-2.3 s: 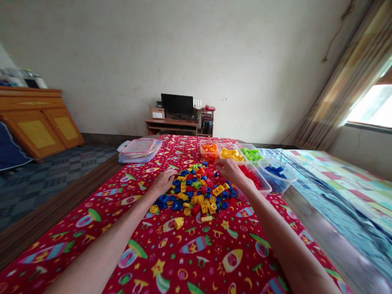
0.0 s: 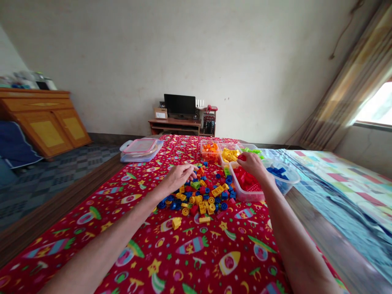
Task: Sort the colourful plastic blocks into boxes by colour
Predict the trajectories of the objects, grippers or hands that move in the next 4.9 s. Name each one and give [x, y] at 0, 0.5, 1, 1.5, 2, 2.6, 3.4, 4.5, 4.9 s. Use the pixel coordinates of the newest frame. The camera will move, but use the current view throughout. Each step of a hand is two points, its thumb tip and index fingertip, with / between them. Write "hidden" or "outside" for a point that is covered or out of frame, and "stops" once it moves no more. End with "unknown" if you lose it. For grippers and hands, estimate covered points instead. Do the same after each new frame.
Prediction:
few red blocks: hidden hidden hidden [207, 175] [207, 179] [207, 179] [210, 168] [241, 163] hidden
left hand: [196, 168]/[199, 172] [202, 190]/[206, 186] [188, 177]/[190, 175] [188, 178]/[189, 179] [187, 186]/[191, 184] [192, 178]/[190, 179] [194, 165]/[196, 175] [169, 170]/[171, 175] [169, 169]/[173, 173]
right hand: [239, 160]/[239, 159] [213, 175]/[210, 178] [209, 183]/[204, 183] [212, 176]/[205, 173] [205, 182]/[204, 182] [206, 182]/[204, 181] [210, 171]/[204, 169] [239, 162]/[233, 160] [219, 167]/[214, 167]

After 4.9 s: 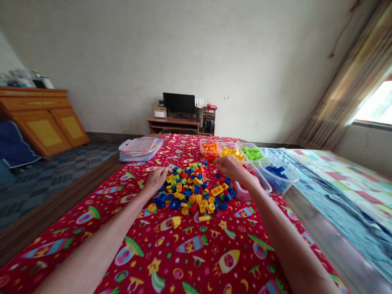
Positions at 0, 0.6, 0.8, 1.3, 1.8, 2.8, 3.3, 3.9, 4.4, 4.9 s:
handful of blue blocks: hidden hidden hidden hidden [180, 171] [194, 178] [198, 175] [205, 172] [278, 157] hidden
left hand: [168, 168]/[172, 173] [187, 169]/[191, 167] [191, 175]/[194, 173] [187, 185]/[186, 181] [187, 175]/[186, 173] [196, 181]/[198, 181] [201, 176]/[200, 169] [198, 166]/[198, 156] [192, 165]/[191, 156] [186, 179]/[189, 175]
right hand: [219, 166]/[213, 166] [207, 183]/[198, 177] [213, 178]/[205, 175] [214, 178]/[205, 175] [213, 180]/[207, 179] [207, 178]/[207, 181] unknown

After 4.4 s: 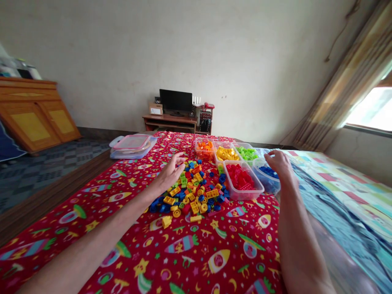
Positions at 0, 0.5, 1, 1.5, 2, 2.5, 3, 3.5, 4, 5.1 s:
handful of blue blocks: hidden hidden hidden [160, 178] [152, 203] [156, 180] [159, 195] [191, 179] [196, 176] [269, 153]
left hand: [185, 164]/[185, 154] [179, 178]/[182, 173] [162, 192]/[167, 188] [164, 185]/[169, 179] [155, 209]/[159, 201] [165, 182]/[159, 187] [165, 197]/[165, 196] [193, 176]/[193, 174] [182, 155]/[186, 149] [190, 162]/[188, 149]
right hand: [266, 154]/[266, 155] [209, 170]/[207, 173] [205, 182]/[203, 182] [182, 196]/[180, 193] [180, 199]/[182, 193] [186, 181]/[187, 185] [190, 167]/[190, 177] [197, 167]/[187, 174] [198, 166]/[192, 170] [262, 152]/[263, 152]

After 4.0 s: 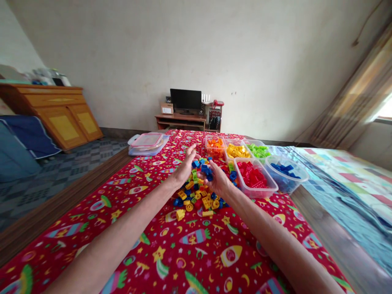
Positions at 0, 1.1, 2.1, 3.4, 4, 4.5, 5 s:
pile of mixed colourful blocks: [202, 192] [202, 192] [204, 178] [204, 190] stops
handful of blue blocks: [207, 171] [283, 149] [287, 170] hidden hidden hidden hidden
left hand: [194, 151]/[197, 146] [201, 158]/[199, 146] [219, 195]/[226, 189] [198, 174]/[202, 175] [203, 176]/[209, 167] [200, 177]/[207, 173] [204, 174]/[207, 169]
right hand: [209, 163]/[203, 167] [275, 148]/[276, 149] [246, 150]/[242, 153] [216, 166]/[213, 165] [208, 170]/[209, 169] [215, 174]/[212, 173] [212, 173]/[208, 174]

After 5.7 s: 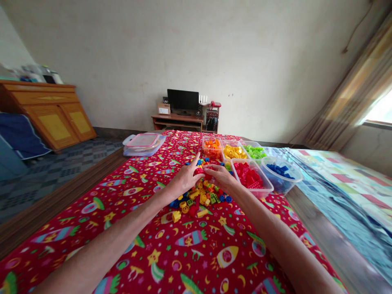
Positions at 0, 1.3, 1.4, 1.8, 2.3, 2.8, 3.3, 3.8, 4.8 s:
handful of red blocks: [204, 173] [248, 173] [248, 173] [248, 173] hidden hidden hidden hidden hidden
left hand: [201, 173]/[199, 153] [202, 177]/[208, 161] [199, 175]/[205, 162] [192, 174]/[195, 170] [193, 174]/[196, 172] [189, 168]/[193, 163] [197, 182]/[197, 183] [194, 198]/[200, 196] [195, 160]/[195, 161]
right hand: [202, 168]/[203, 169] [251, 149]/[248, 152] [248, 149]/[244, 153] [213, 175]/[209, 179] [212, 179]/[208, 181] [211, 179]/[207, 174] [211, 181]/[205, 182] [206, 167]/[206, 167] [200, 170]/[200, 173]

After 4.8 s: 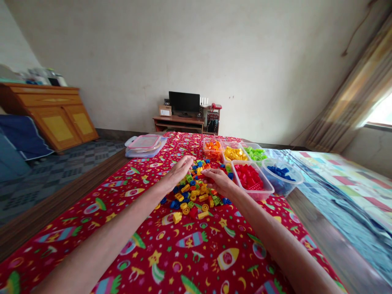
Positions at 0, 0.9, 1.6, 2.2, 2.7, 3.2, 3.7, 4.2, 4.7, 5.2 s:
pile of mixed colourful blocks: [198, 191] [198, 191] [202, 190] [201, 181] [191, 185] stops
left hand: [196, 162]/[196, 162] [195, 159]/[200, 162] [212, 183]/[218, 182] [206, 188]/[209, 181] [185, 171]/[188, 169] [180, 167]/[185, 166] [181, 170]/[187, 169] stops
right hand: [201, 172]/[201, 174] [211, 167]/[208, 162] [253, 151]/[250, 155] [232, 158]/[231, 165] [202, 186]/[197, 186] [200, 182]/[199, 183] [202, 179]/[198, 180] [197, 186]/[195, 187] [197, 187]/[194, 187] [191, 176]/[197, 184]

